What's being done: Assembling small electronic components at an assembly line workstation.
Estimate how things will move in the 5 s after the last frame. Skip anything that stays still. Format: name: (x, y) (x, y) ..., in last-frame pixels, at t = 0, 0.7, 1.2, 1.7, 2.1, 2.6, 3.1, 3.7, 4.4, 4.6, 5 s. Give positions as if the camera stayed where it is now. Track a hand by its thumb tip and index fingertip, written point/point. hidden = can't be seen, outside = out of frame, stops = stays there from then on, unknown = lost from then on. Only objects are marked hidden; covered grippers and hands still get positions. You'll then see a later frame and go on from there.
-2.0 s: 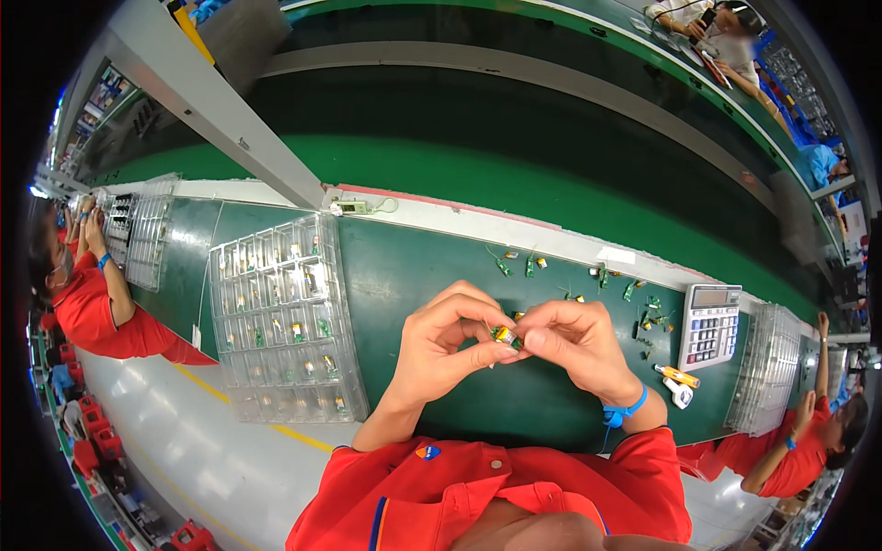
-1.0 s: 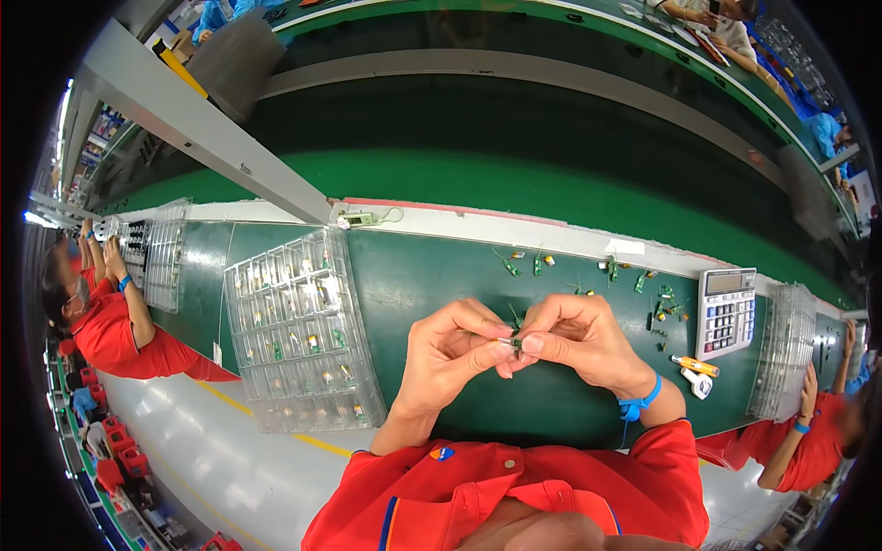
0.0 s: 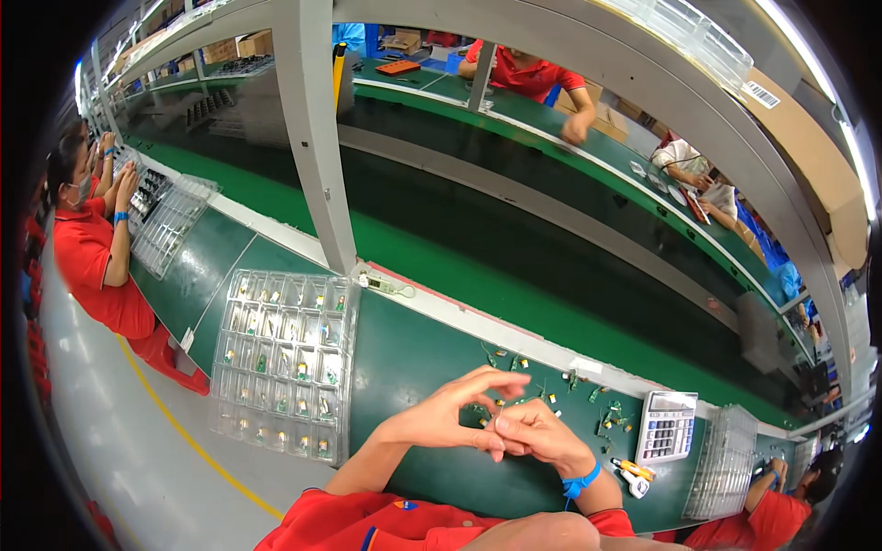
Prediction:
small green circuit board with battery: hidden hidden (532, 394) (503, 391) (504, 385) (495, 397) (493, 395) (494, 398) (495, 394) (496, 397) (502, 405)
left hand: (504, 445)/(527, 386) (535, 431)/(540, 400) (515, 412)/(509, 376) (491, 394)/(492, 392) (490, 394)/(494, 392) (488, 392)/(490, 395) (490, 399)/(494, 394) (495, 403)/(497, 400) (491, 404)/(494, 377) (489, 407)/(495, 383) (500, 427)/(506, 380)
right hand: (495, 422)/(483, 450) (510, 402)/(499, 424) (536, 392)/(518, 364) (506, 398)/(506, 374) (506, 403)/(517, 389) (499, 410)/(513, 396) (503, 409)/(516, 388) (506, 410)/(513, 393) (505, 405)/(512, 387) (503, 412)/(512, 384) (507, 409)/(501, 396)

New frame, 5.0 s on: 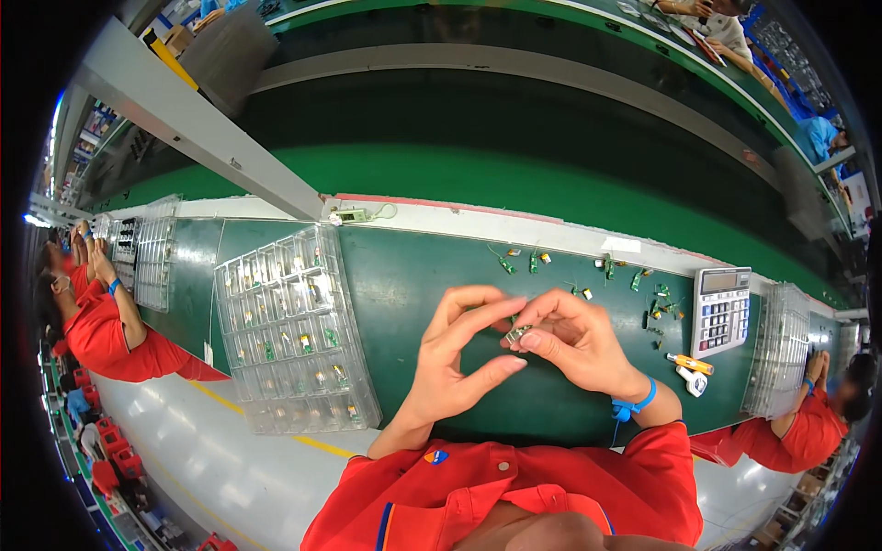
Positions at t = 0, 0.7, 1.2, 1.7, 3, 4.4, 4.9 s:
small green circuit board with battery: (518, 335) (510, 328) (511, 323) (501, 322) (515, 327) (525, 350) (519, 359)
left hand: (520, 364)/(515, 305) (522, 342)/(526, 294) (495, 325)/(497, 320) (494, 323)/(493, 331) (502, 339)/(505, 314) (515, 349)/(534, 343) (504, 344)/(524, 347)
right hand: (525, 341)/(516, 322) (521, 337)/(515, 317) (518, 339)/(526, 319) (518, 338)/(521, 326) (523, 331)/(514, 318) (518, 365)/(509, 385) (508, 384)/(489, 365)

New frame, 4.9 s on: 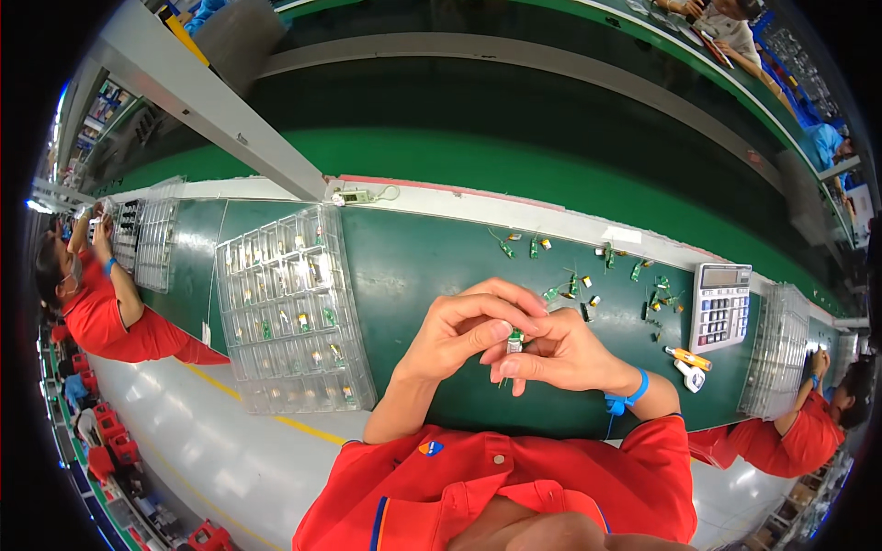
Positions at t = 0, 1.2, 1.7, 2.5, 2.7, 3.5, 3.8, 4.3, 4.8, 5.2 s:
small green circuit board with battery: (515, 342) (510, 307) (493, 324) hidden hidden hidden hidden hidden hidden hidden
small green circuit board with battery: (509, 247) (509, 247) (509, 247) (509, 247) (509, 247) (503, 240) (579, 228) (627, 234) stops
left hand: (501, 325)/(521, 329) (503, 319)/(498, 297) (485, 335)/(476, 317) (320, 366)/(298, 363) (337, 357)/(322, 347) (496, 238)/(487, 238) (562, 221)/(554, 215) (606, 232)/(609, 217) (605, 240)/(605, 227) (607, 241)/(606, 225)
right hand: (504, 367)/(486, 348) (526, 322)/(529, 305) (553, 306)/(549, 313) (561, 288)/(558, 286) (565, 294)/(564, 293) (615, 257)/(617, 250) (606, 253)/(616, 228) (617, 259)/(627, 237) (628, 255)/(642, 243) (635, 266)/(646, 243)

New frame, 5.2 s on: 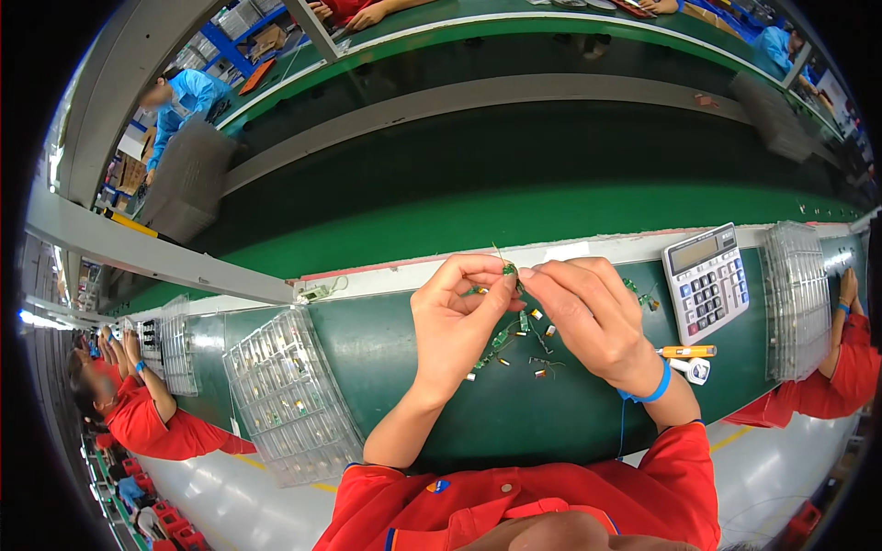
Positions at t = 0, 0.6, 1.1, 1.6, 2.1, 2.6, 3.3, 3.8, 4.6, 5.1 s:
small green circuit board with battery: (513, 271) (514, 273) (514, 274) (521, 279) (527, 282) (526, 287) (530, 286) (530, 293) (526, 318) (527, 316)
left hand: (507, 282)/(502, 265) (511, 287)/(512, 261) (511, 284)/(515, 259) (513, 286)/(516, 264) (512, 288)/(518, 268) (509, 288)/(514, 273) (518, 296)/(517, 275) (514, 301)/(514, 281) (513, 323)/(500, 308) (518, 321)/(520, 328)
right hand: (548, 295)/(536, 275) (545, 296)/(529, 279) (539, 302)/(528, 282) (543, 296)/(546, 287) (547, 295)/(550, 286) (543, 303)/(549, 292) (539, 301)/(544, 284) (539, 310)/(550, 284) (538, 329)/(545, 302) (538, 326)/(543, 303)

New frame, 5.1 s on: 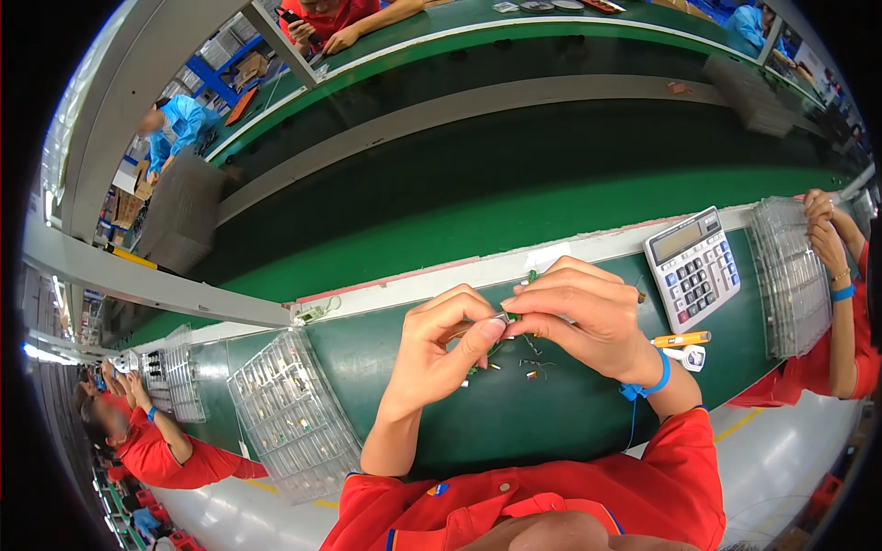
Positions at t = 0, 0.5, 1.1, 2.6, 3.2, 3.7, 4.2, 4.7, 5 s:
small green circuit board with battery: (504, 318) (507, 323) (503, 304) (514, 334) (493, 369) (455, 393) (298, 449) hidden hidden
left hand: (496, 323)/(499, 330) (501, 324)/(499, 334) (481, 304)/(479, 305) (412, 302)/(413, 306) (489, 379)/(483, 365) (460, 398)/(452, 386) (306, 454)/(296, 450) (303, 458)/(296, 453) (353, 436)/(349, 430)
right hand: (515, 327)/(515, 303) (512, 337)/(515, 310) (516, 315)/(515, 289) (519, 359)/(543, 366) (500, 371)/(502, 362) (473, 385)/(465, 377) (460, 373)/(446, 359) (468, 341)/(459, 332) (481, 347)/(480, 336)

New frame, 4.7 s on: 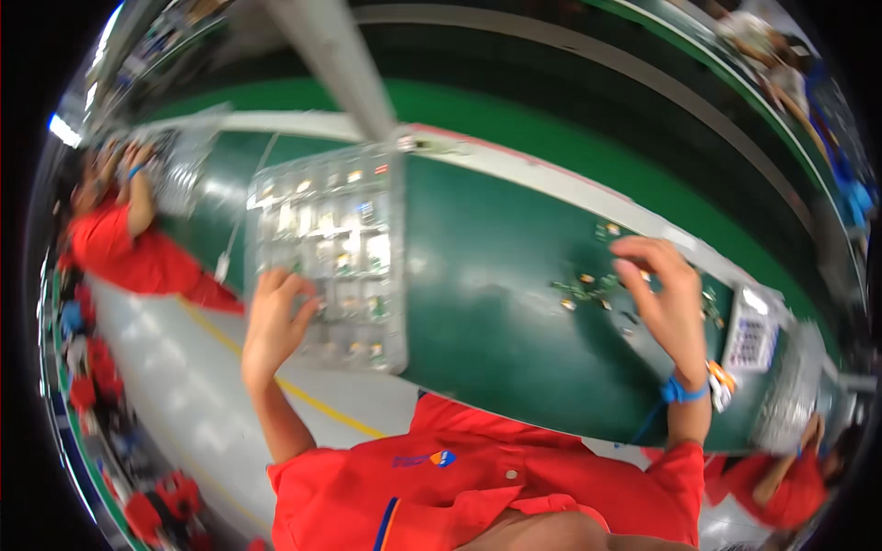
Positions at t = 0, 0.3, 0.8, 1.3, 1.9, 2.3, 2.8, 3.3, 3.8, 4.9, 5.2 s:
small green circuit board with battery: (582, 288) (582, 288) (582, 290) (587, 291) (589, 293) (591, 288) (592, 284) (590, 289) (585, 286) (583, 305) (586, 312)
left hand: (312, 304)/(308, 293) (433, 305)/(434, 294) (572, 288)/(580, 271) (574, 286)/(581, 276) (576, 289)/(579, 275) (580, 285)/(582, 273) (584, 287)/(587, 273) (580, 280)/(577, 272) (578, 289)/(578, 273) (580, 300)/(582, 274) (580, 307)/(581, 315)
right hand: (627, 269)/(625, 255) (606, 283)/(611, 272) (603, 302)/(612, 290) (607, 317)/(605, 298) (612, 312)/(615, 295) (609, 301)/(618, 293) (602, 296)/(616, 290) (587, 301)/(613, 283) (589, 300)/(611, 283) (589, 318)/(612, 291) (587, 327)/(607, 299)

